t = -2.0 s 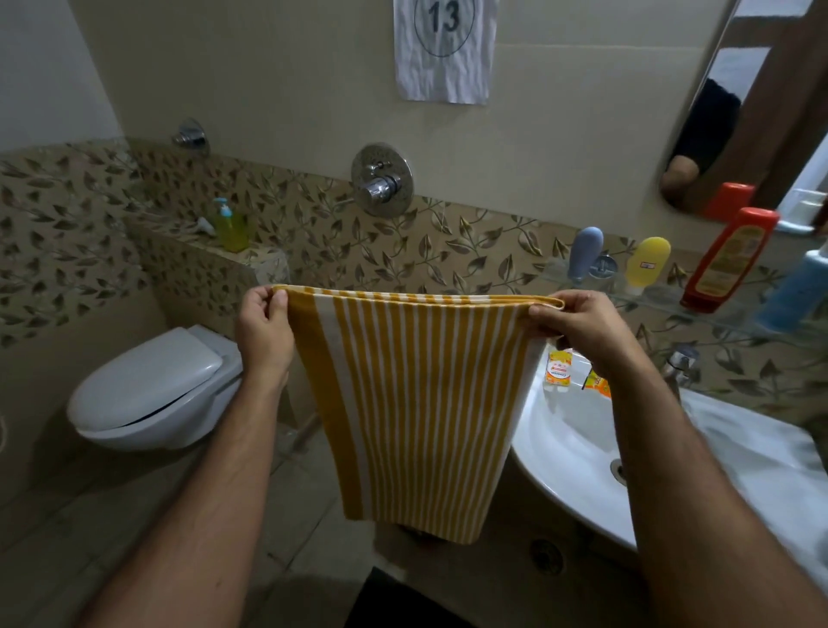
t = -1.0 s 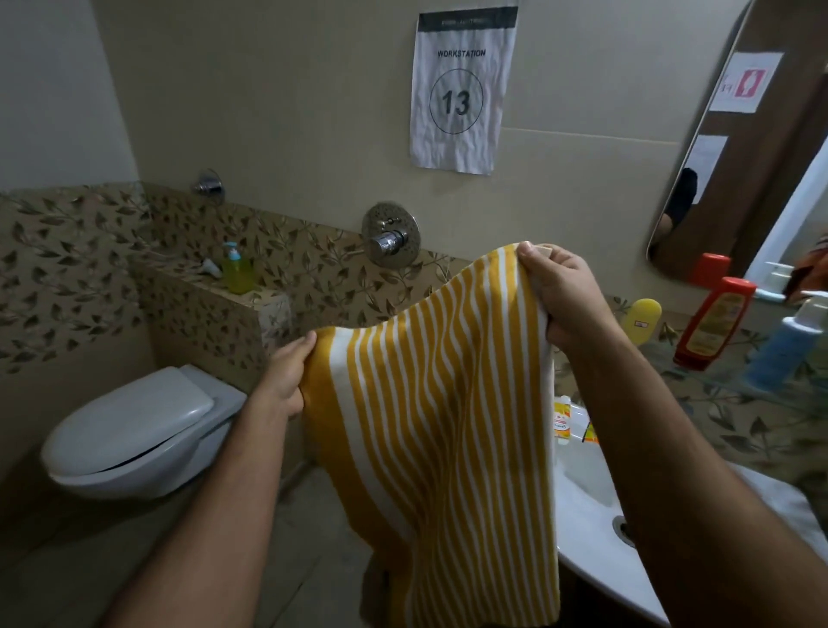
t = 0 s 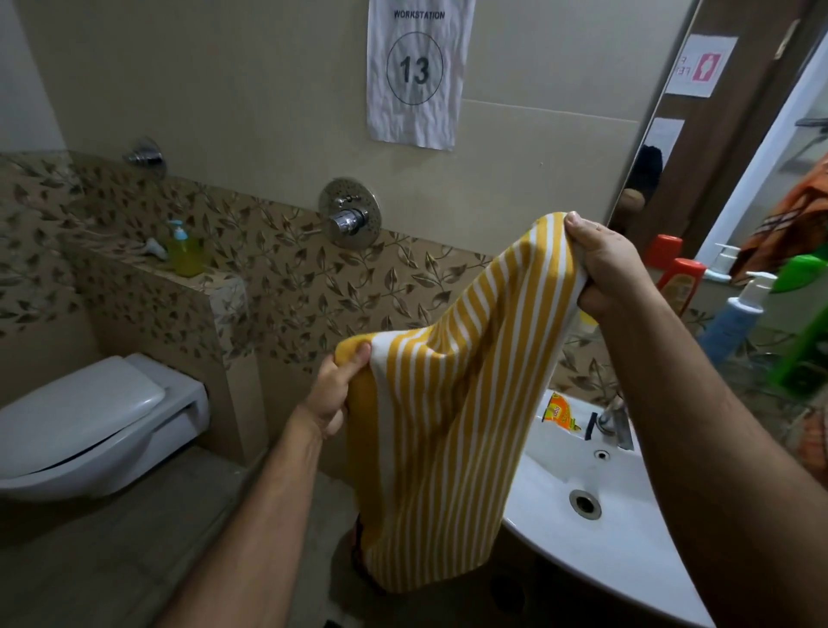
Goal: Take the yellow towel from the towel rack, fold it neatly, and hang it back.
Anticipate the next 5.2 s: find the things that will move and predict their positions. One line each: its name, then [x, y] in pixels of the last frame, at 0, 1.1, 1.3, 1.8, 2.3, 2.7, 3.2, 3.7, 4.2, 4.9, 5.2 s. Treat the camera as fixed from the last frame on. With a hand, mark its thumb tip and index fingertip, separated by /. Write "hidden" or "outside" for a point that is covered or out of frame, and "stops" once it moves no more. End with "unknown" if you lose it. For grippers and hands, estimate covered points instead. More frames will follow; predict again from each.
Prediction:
yellow and white striped towel: [450, 421] [433, 394] [414, 405] [402, 382] [399, 383] [410, 412] [417, 365] [396, 385] [410, 397] [391, 379] [386, 370]
left hand: [378, 342]/[382, 349] [345, 224]/[359, 245] [341, 235]/[350, 255] [319, 211]/[332, 231] [186, 219]/[268, 237] [209, 323]/[280, 343] [295, 270]/[310, 279] [307, 258]/[308, 266] [281, 336]/[287, 341] [308, 279]/[296, 283] [298, 263]/[299, 269]
right hand: [563, 218]/[548, 228] [554, 319]/[510, 320] [523, 362]/[490, 363] [523, 331]/[497, 330] [496, 266]/[478, 269] [470, 268]/[456, 279] [523, 249]/[491, 266] [501, 306]/[484, 318] [480, 295]/[473, 298] [500, 306]/[493, 310] [494, 310]/[499, 313]

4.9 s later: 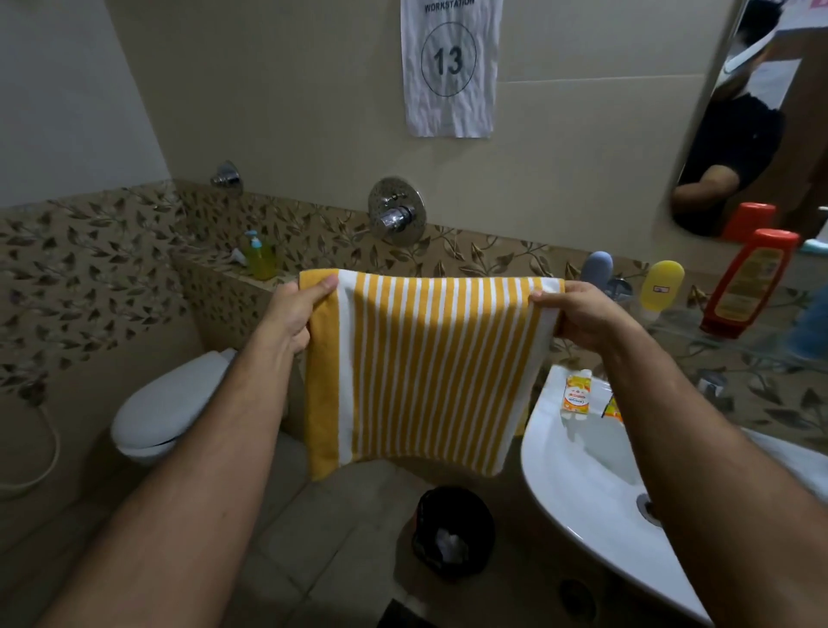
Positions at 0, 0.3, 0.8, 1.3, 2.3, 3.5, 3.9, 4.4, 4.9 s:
yellow and white striped towel: [420, 369] [415, 360] [421, 364] [436, 352] [466, 315] [443, 325] [455, 326] [462, 345] [455, 350]
left hand: [339, 276]/[332, 280] [328, 262]/[330, 267] [326, 279]/[322, 277] [330, 274]/[323, 273] [345, 210]/[344, 222] [293, 238]/[358, 262] [365, 300]/[376, 310] [371, 302]/[352, 282] [367, 289]/[349, 268]
right hand: [530, 294]/[526, 298] [526, 298]/[534, 301] [538, 282]/[558, 260] [550, 263]/[550, 258] [598, 207]/[593, 219] [528, 223]/[514, 224] [541, 237]/[528, 244] [559, 260]/[543, 278] [549, 309]/[557, 317]

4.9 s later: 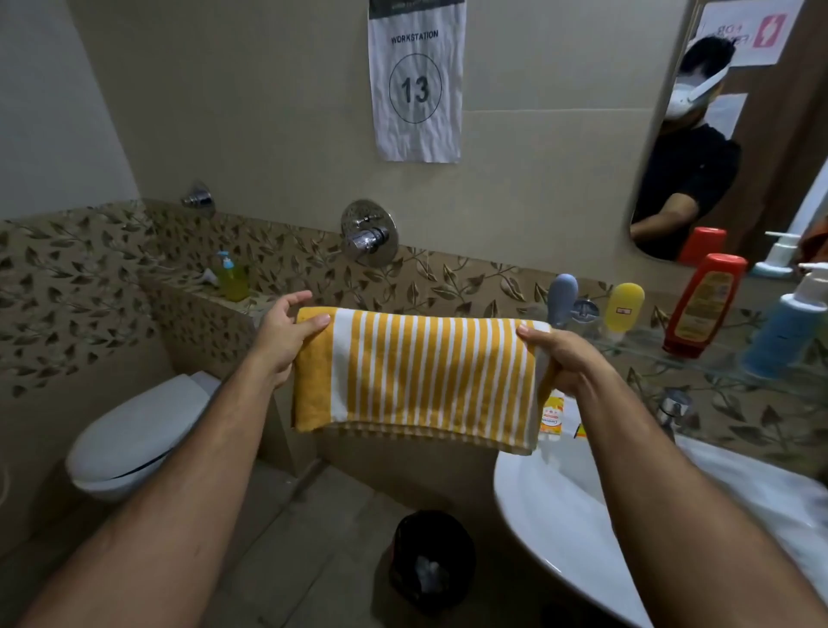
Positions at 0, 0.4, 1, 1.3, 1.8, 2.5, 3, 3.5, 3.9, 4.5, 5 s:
yellow and white striped towel: [420, 375] [413, 396] [405, 401] [419, 397] [438, 458] [469, 427] [454, 454] [451, 436] [449, 452] [469, 427] [516, 417]
left hand: [330, 315]/[312, 293] [314, 353]/[300, 335] [293, 389]/[290, 384] [308, 418]/[303, 407] [439, 399]/[435, 383] [510, 449]/[452, 368] [429, 381]/[442, 374] [405, 367]/[405, 368] [436, 361]/[452, 361] [438, 318]/[445, 345] [460, 289]/[470, 319]
right hand: [513, 333]/[522, 341] [507, 359]/[505, 330] [505, 359]/[508, 359] [464, 321]/[465, 317] [427, 382]/[436, 352] [456, 347]/[465, 362] [467, 367]/[462, 363] [478, 356]/[482, 338] [456, 350]/[451, 338] [500, 328]/[495, 304] [543, 334]/[535, 322]

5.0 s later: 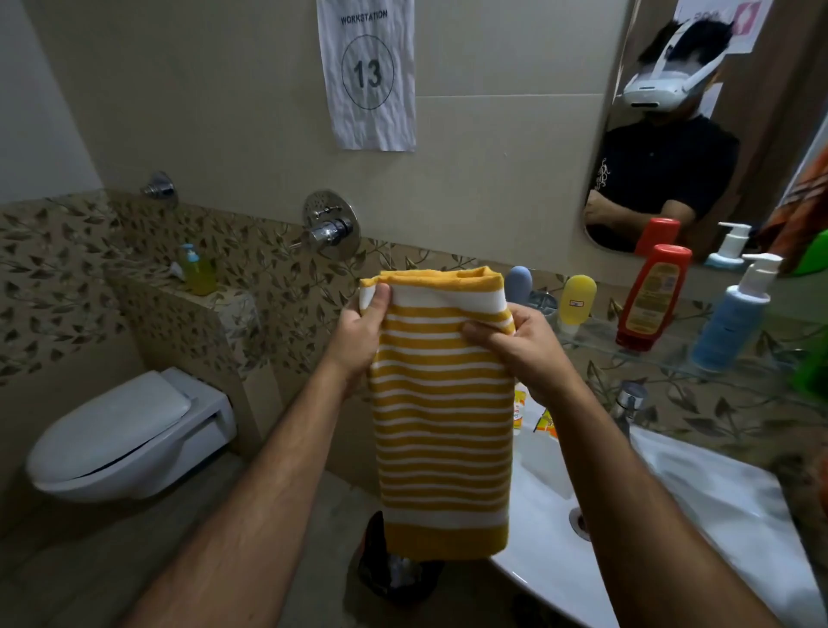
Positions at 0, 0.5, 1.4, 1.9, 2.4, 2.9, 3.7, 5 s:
yellow and white striped towel: [442, 414] [440, 386] [403, 371] [468, 343] [658, 368] outside hidden hidden
left hand: [388, 282]/[402, 313] [429, 269]/[427, 274] [414, 228]/[430, 250] [416, 241]/[492, 270] [664, 291]/[681, 288] outside unknown
right hand: [467, 329]/[464, 316] [493, 329]/[489, 303] [483, 257]/[536, 238] [513, 292]/[529, 278] [721, 354]/[776, 322] outside unknown

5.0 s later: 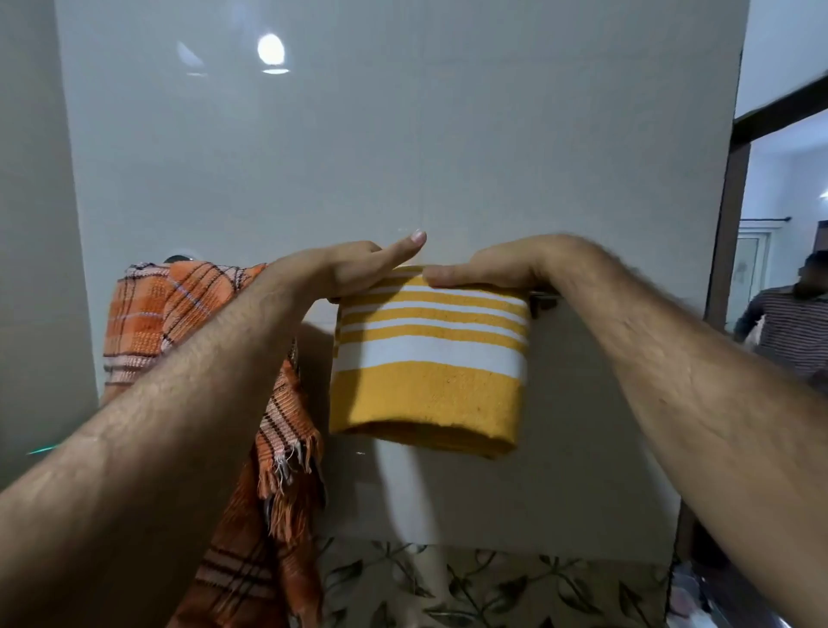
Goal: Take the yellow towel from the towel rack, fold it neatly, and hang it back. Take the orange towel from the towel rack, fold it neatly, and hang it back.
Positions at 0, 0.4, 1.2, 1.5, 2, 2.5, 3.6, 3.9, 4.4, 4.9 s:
yellow and white striped towel: [431, 356] [428, 348] [448, 351] [449, 352] [461, 356] [461, 356] hidden hidden hidden hidden
orange plaid towel: [246, 440] [246, 440] [246, 440] [246, 440] [193, 502] [222, 502] hidden hidden hidden hidden
left hand: [428, 237]/[401, 292] [430, 308]/[400, 263] [424, 349]/[382, 324] [405, 373]/[368, 335] [248, 371]/[164, 339] [174, 392]/[205, 415] unknown
right hand: [417, 278]/[451, 313] [438, 318]/[468, 280] [470, 334]/[498, 322] [481, 344]/[529, 316] [269, 314]/[280, 309] [207, 308]/[293, 294] unknown

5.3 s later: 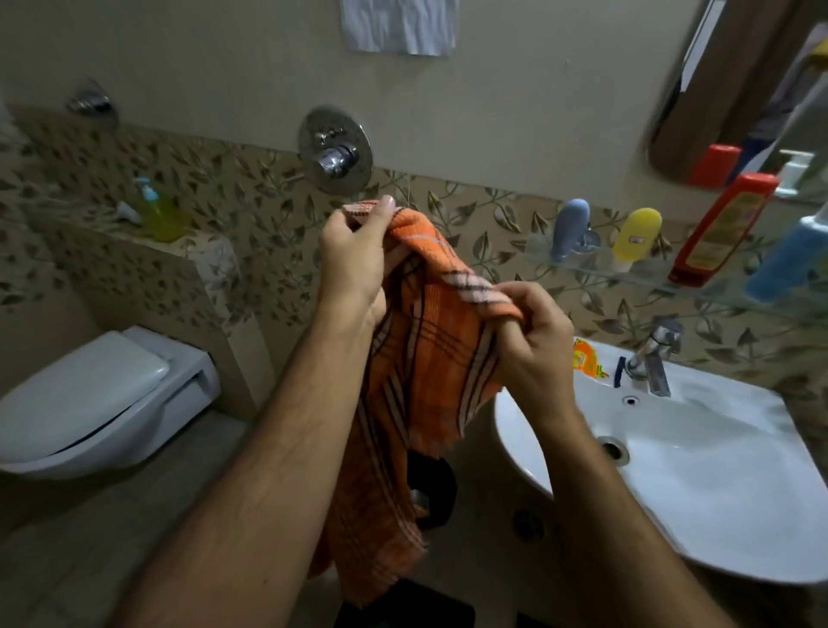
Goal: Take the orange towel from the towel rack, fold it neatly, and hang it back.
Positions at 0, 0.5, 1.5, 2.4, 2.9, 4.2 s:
orange plaid towel: [414, 382] [453, 413] [392, 362] [398, 383] [430, 408] [454, 484]
left hand: [391, 202]/[385, 209] [437, 278]/[412, 257] [327, 182]/[327, 201] [324, 244]/[306, 279] [327, 287]/[326, 315] [424, 392]/[423, 402]
right hand: [500, 310]/[490, 288] [430, 217]/[438, 220] [520, 303]/[513, 295] [548, 298]/[534, 305] [573, 259]/[563, 283] [453, 342]/[461, 352]

